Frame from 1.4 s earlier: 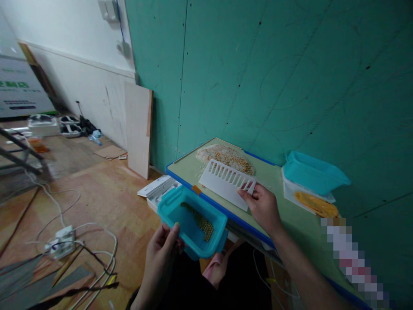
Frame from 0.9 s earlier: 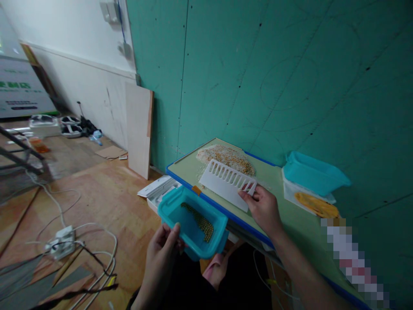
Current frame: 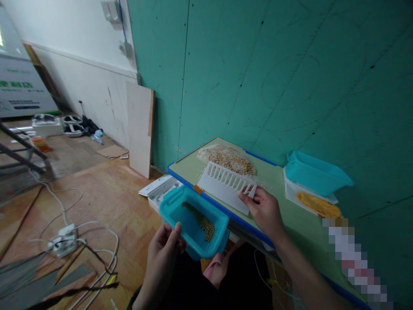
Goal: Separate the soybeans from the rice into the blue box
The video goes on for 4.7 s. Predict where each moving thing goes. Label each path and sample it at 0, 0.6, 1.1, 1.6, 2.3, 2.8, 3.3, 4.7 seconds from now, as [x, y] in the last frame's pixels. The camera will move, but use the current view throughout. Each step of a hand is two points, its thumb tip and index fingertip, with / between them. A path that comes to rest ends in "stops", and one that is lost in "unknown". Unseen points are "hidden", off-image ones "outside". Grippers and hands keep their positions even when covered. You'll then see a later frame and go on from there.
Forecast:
white slotted plastic scraper: [227, 187] [234, 181] [215, 185] [248, 186] [238, 178] [240, 176] [238, 178] [233, 196]
left hand: [179, 226]/[178, 235] [181, 225]/[180, 236] [182, 225]/[181, 235] [182, 226]/[180, 236] [183, 227]/[181, 236] [183, 226]/[181, 236] [183, 226]/[181, 236] [187, 228]/[185, 239]
right hand: [240, 194]/[240, 190] [245, 193]/[246, 189] [229, 195]/[228, 197] [261, 195]/[261, 194] [250, 184]/[251, 182] [251, 184]/[252, 180] [249, 184]/[251, 181] [247, 208]/[247, 209]

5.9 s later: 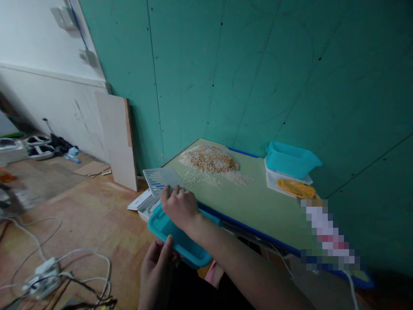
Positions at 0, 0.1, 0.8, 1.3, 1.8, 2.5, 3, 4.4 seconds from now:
blue plastic box with latches: [182, 236] [182, 236] [186, 230] [186, 231] [187, 230] [169, 222] [172, 223] [173, 224]
white slotted plastic scraper: [163, 179] [165, 178] [208, 184] [236, 181] [235, 176] [220, 166] [215, 163] [201, 159]
left hand: [172, 239]/[171, 245] [172, 239]/[171, 245] [173, 239]/[172, 245] [173, 239]/[172, 248] [174, 241]/[171, 250] [156, 232]/[155, 238] [161, 232]/[160, 243] [160, 234]/[160, 241]
right hand: [171, 195]/[168, 186] [173, 194]/[172, 184] [228, 203]/[220, 195] [250, 194]/[247, 192] [244, 186]/[246, 190] [227, 171]/[230, 172] [224, 167]/[225, 168] [209, 163]/[210, 162]

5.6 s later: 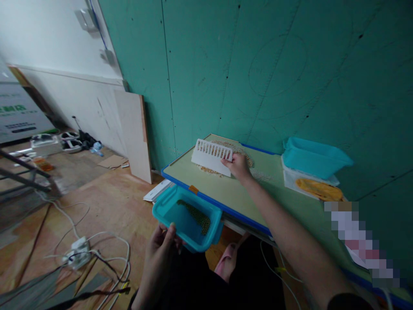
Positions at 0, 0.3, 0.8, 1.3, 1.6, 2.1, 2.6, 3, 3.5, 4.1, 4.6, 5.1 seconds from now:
blue plastic box with latches: [187, 217] [187, 217] [187, 217] [187, 216] [187, 217] [187, 218] [187, 218] [188, 218] [188, 217] [187, 217] [185, 218] [174, 211]
white slotted plastic scraper: [212, 157] [213, 156] [214, 156] [214, 157] [217, 155] [217, 156] [219, 157] [219, 157] [217, 157] [211, 158] [206, 155] [194, 163]
left hand: [174, 226]/[175, 233] [174, 226]/[175, 233] [174, 226]/[174, 234] [175, 226]/[175, 235] [175, 227]/[175, 234] [175, 227]/[176, 233] [175, 227]/[175, 233] [175, 226]/[176, 232] [175, 226]/[175, 233] [175, 224]/[175, 234] [171, 226]/[169, 236] [158, 216]/[158, 223]
right hand: [221, 160]/[223, 161] [222, 160]/[223, 160] [223, 160]/[224, 159] [223, 160]/[224, 159] [225, 159]/[226, 157] [226, 159]/[226, 157] [227, 160]/[228, 159] [228, 160]/[228, 159] [225, 160]/[226, 158] [220, 160]/[220, 159] [216, 159]/[216, 157] [205, 167]/[205, 166]

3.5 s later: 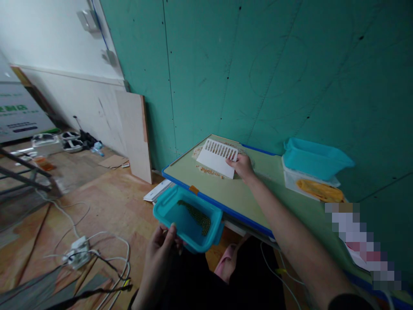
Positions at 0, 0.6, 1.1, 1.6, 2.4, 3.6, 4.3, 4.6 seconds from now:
blue plastic box with latches: [188, 218] [187, 218] [185, 219] [174, 211] [183, 215] [197, 219] [197, 222] [203, 226]
white slotted plastic scraper: [217, 158] [211, 158] [207, 155] [194, 163] [197, 168] [222, 161] [221, 163] [220, 164]
left hand: [176, 226]/[175, 234] [175, 225]/[175, 234] [171, 226]/[169, 236] [159, 217]/[158, 224] [170, 218]/[170, 227] [189, 230]/[188, 238] [187, 231]/[185, 237] [192, 233]/[189, 242]
right hand: [225, 160]/[226, 159] [221, 161]/[221, 159] [216, 159]/[216, 157] [206, 168]/[206, 166] [208, 174]/[208, 174] [232, 165]/[234, 163] stops

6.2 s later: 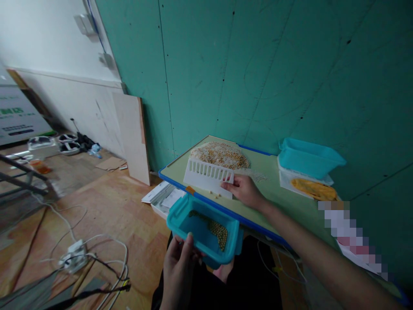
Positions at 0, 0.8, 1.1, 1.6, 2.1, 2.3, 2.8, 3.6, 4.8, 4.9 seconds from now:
blue plastic box with latches: [203, 227] [199, 227] [188, 222] [185, 222] stops
white slotted plastic scraper: [208, 177] [209, 154] [203, 160] [202, 162] [200, 163] [199, 164] [196, 165] [194, 168] [210, 179] [212, 180]
left hand: [193, 235]/[191, 245] [185, 232]/[185, 242] [174, 227]/[174, 238] [169, 227]/[170, 237] stops
right hand: [221, 185]/[220, 184] [218, 160]/[219, 159] [211, 164]/[212, 164] [210, 166]/[212, 166] [208, 167]/[209, 166] [208, 167]/[210, 167] [206, 169]/[207, 168] [204, 171]/[204, 171] [221, 184]/[221, 183] [223, 186]/[223, 185]

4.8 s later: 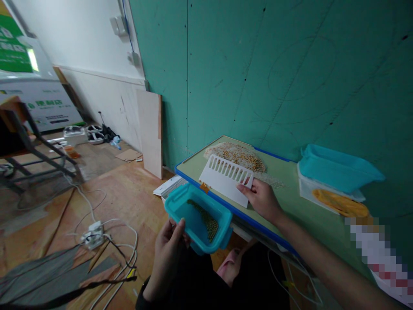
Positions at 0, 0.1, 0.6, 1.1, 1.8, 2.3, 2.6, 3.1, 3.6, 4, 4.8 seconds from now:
blue plastic box with latches: [198, 217] [197, 217] [192, 210] [188, 205] [186, 203] [204, 218] [220, 231] [213, 222] stops
white slotted plastic scraper: [226, 179] [228, 181] [231, 184] [226, 182] [215, 176] [233, 165] [241, 165] [248, 169] [246, 170] [245, 171] [243, 171]
left hand: [184, 220]/[183, 231] [184, 220]/[183, 230] [180, 215]/[180, 221] [177, 208]/[176, 214] [173, 207]/[173, 212] [191, 221]/[189, 230] [204, 231]/[200, 242] [205, 231]/[200, 240] [204, 230]/[202, 238] stops
right hand: [238, 186]/[237, 185] [240, 188]/[239, 186] [243, 192]/[242, 191] [237, 190]/[236, 189] [228, 181]/[227, 181] [244, 167]/[245, 169] [252, 168]/[254, 170] [260, 172]/[262, 173] [259, 173]/[261, 175] [257, 174]/[258, 175] [255, 174]/[257, 176]

